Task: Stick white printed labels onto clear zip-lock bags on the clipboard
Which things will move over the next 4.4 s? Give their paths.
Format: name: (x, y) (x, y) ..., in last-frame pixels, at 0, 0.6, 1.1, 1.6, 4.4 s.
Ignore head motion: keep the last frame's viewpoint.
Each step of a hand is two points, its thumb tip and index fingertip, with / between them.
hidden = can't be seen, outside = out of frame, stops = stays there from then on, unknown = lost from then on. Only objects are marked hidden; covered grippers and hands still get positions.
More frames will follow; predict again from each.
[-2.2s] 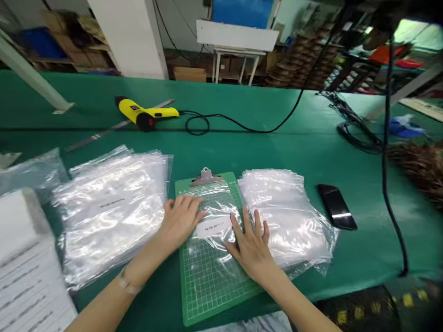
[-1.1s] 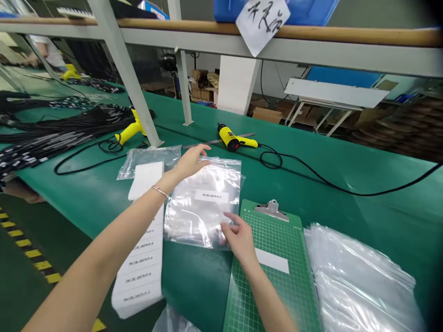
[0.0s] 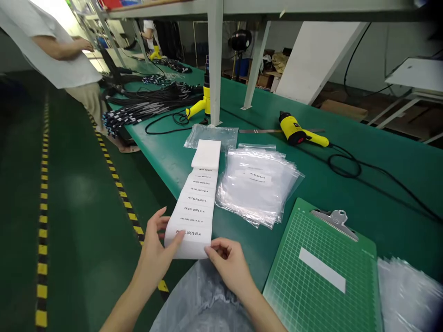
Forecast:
clear zip-lock bag: (414, 300) (414, 300) (414, 300) (414, 300) (323, 292)
folded strip of white labels: (197, 200) (201, 195) (203, 196) (203, 183) (203, 183)
left hand: (182, 227)/(167, 207) (195, 238)/(204, 237) (184, 223)/(186, 230) (185, 243)/(195, 242) (305, 244)/(318, 233)
right hand: (206, 246)/(202, 252) (200, 244)/(191, 243) (201, 247)/(195, 246) (227, 253)/(225, 232) unknown

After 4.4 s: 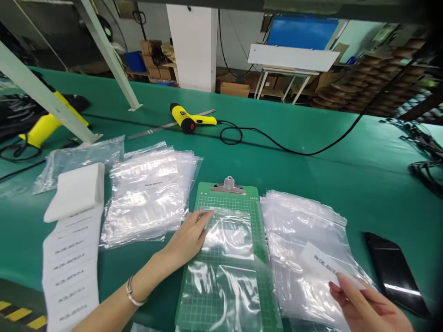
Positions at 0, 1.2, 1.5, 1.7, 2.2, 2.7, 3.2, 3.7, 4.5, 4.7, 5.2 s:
clear zip-lock bag: (221, 267) (226, 246) stops
white printed label: hidden (236, 255) (235, 254) (234, 253) (241, 253) (242, 251) (248, 247) (245, 247) (245, 247) (250, 241) (230, 236)
left hand: (205, 230)/(214, 212) (206, 226)/(209, 191) (206, 224)/(212, 196) stops

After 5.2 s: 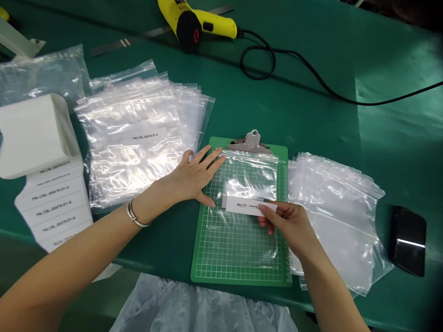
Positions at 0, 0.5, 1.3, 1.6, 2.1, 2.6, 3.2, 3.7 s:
white printed label: (251, 207) (248, 202) (273, 177) (286, 139) (249, 202) (246, 203) stops
right hand: (259, 206)/(256, 209) (255, 201)/(252, 204) (279, 179)/(277, 179) (289, 145)/(285, 147) (255, 199)/(254, 206) (251, 201)/(250, 205) (251, 201)/(249, 205) (251, 200)/(245, 205)

